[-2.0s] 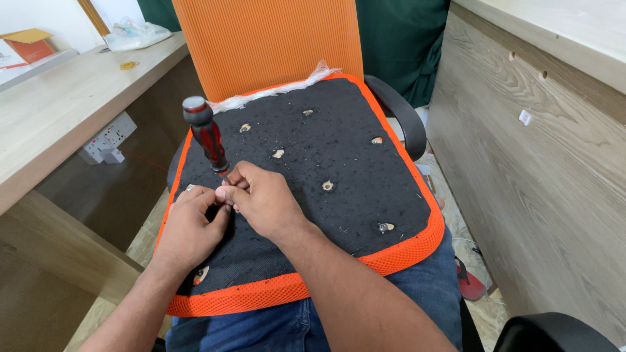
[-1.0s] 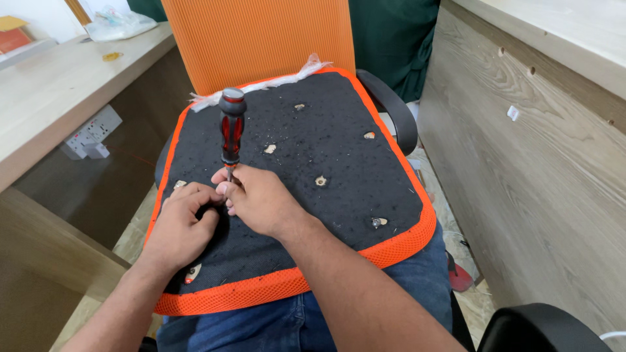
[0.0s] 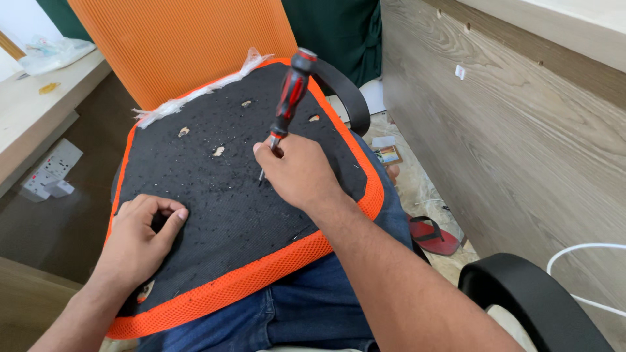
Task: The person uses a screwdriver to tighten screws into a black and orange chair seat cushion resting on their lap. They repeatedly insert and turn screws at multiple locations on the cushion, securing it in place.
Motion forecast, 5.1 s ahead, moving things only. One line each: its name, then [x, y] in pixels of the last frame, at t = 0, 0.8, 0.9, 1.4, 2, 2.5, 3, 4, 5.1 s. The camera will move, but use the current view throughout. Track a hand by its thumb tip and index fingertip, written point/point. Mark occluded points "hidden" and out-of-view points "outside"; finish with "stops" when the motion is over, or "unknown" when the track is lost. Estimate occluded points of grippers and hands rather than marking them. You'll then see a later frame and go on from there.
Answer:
red and black screwdriver: [285, 111] [297, 104] [310, 94] [267, 90] [297, 81] [293, 113] [291, 117] [267, 133] [212, 182]
left hand: [184, 215]/[179, 213] [297, 211]/[280, 171] [315, 210]/[297, 164] [323, 204]/[316, 162] [291, 167]/[274, 143] [294, 203]/[289, 170] [312, 223]/[298, 183] [317, 221]/[306, 218] [302, 214]/[306, 202]
right hand: [257, 146]/[267, 162] [269, 131]/[272, 144] [283, 121]/[285, 138] [258, 138]/[283, 147] [278, 113]/[297, 139] [288, 149]/[311, 166] [286, 150]/[305, 169] [271, 165]/[299, 178] [241, 193]/[249, 157]

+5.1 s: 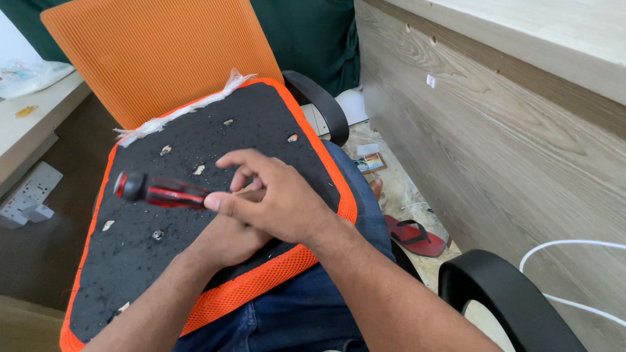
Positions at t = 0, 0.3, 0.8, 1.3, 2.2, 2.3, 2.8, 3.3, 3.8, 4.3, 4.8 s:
red and black screwdriver: [186, 196] [195, 173] [247, 139] [254, 139] [263, 132] [261, 132] [260, 133] [271, 136] [306, 118] [271, 133] [293, 126]
left hand: [280, 221]/[284, 209] [280, 224]/[283, 211] [297, 225]/[278, 227] [300, 224]/[283, 228] [287, 212]/[292, 211] [292, 211]/[293, 213] [299, 221]/[289, 221] [296, 229]/[289, 222] [306, 216]/[279, 216] [291, 228]/[288, 221] [292, 227]/[283, 224]
right hand: [214, 205]/[223, 170] [210, 201]/[221, 184] [260, 156]/[249, 160] [271, 150]/[249, 164] [284, 146]/[264, 140] [282, 141]/[256, 145] [265, 149]/[244, 152] [270, 147]/[255, 166] [302, 126]/[286, 120] [273, 149]/[253, 148] [290, 138]/[276, 147]

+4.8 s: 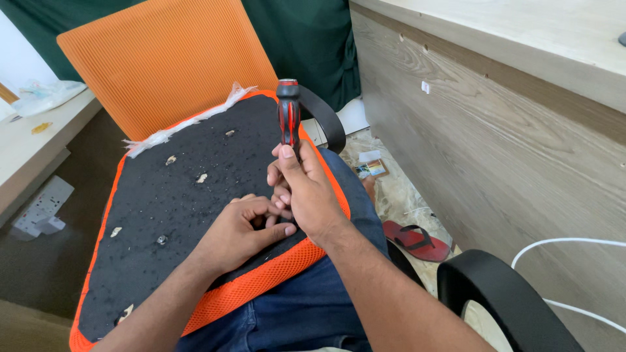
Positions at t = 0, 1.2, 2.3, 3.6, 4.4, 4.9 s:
red and black screwdriver: [290, 134] [256, 143] [253, 146] [246, 144] [255, 140] [249, 146]
right hand: [287, 145]/[275, 154] [260, 159]/[247, 168] [276, 154]/[252, 169] [261, 164]/[256, 167] [267, 152]/[253, 159] [264, 159]/[253, 155]

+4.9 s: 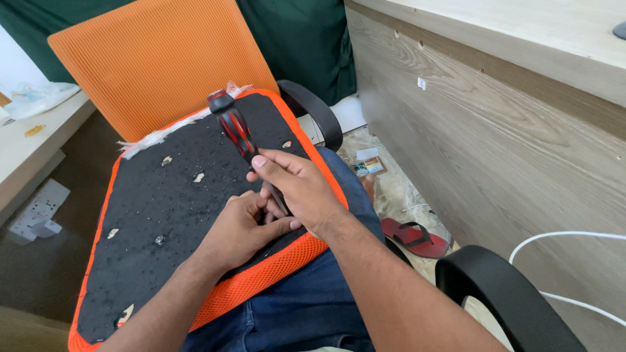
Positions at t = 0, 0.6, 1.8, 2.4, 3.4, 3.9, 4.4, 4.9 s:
red and black screwdriver: [246, 147] [252, 141] [246, 143] [258, 138] [246, 148] [246, 146] [257, 156] [281, 136]
left hand: [295, 225]/[276, 228] [290, 230]/[292, 223] [291, 224]/[273, 229] [293, 225]/[277, 221] [283, 232]/[273, 231] [286, 231]/[275, 232] [282, 231]/[273, 230] [289, 233]/[280, 226]
right hand: [261, 159]/[249, 155] [266, 153]/[253, 163] [259, 161]/[247, 155] [271, 150]/[257, 161] [240, 170]/[252, 159] [241, 167]/[247, 165] [248, 170]/[254, 180] [265, 155]/[275, 149]

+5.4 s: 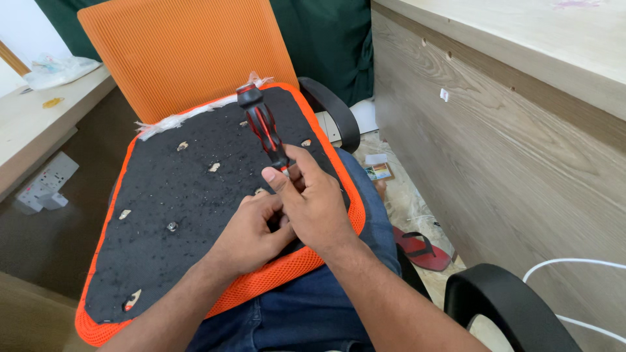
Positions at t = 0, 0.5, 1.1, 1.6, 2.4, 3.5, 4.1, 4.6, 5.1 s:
red and black screwdriver: [272, 145] [293, 138] [285, 137] [297, 134] [296, 132] [272, 137] [256, 147] [272, 138] [288, 134]
right hand: [267, 172]/[276, 151] [281, 161]/[289, 148] [282, 159]/[277, 155] [291, 151]/[288, 152] [289, 143]/[285, 161] [275, 158]/[260, 149] [276, 180]/[272, 160] [281, 173]/[271, 163] [283, 166]/[277, 179]

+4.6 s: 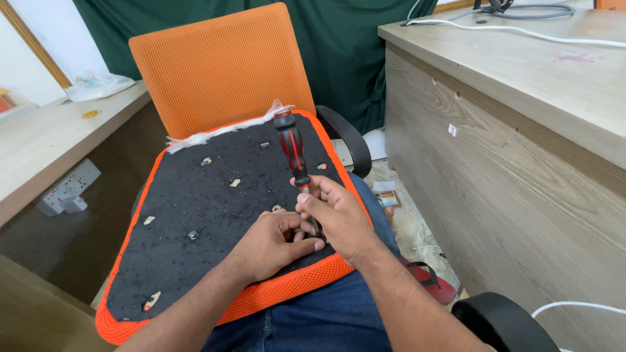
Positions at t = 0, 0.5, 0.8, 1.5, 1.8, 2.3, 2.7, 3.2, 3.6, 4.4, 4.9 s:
red and black screwdriver: [297, 162] [312, 159] [326, 161] [308, 159] [304, 162] [294, 165] [301, 161] [300, 164] [302, 165] [306, 165] [345, 163]
left hand: [318, 247]/[310, 244] [326, 248]/[308, 242] [326, 249]/[305, 246] [319, 242]/[306, 246] [321, 246]/[305, 246] [320, 239]/[306, 238] [321, 244]/[304, 248] [330, 252]/[327, 242] [324, 250]/[327, 238] stops
right hand: [303, 195]/[294, 185] [306, 189]/[299, 200] [315, 179]/[298, 180] [305, 184]/[292, 179] [303, 186]/[294, 182] [299, 188]/[294, 195] [312, 185]/[301, 178] [321, 177]/[300, 191] [322, 172]/[300, 189] [319, 179]/[304, 194] [344, 175]/[327, 176]

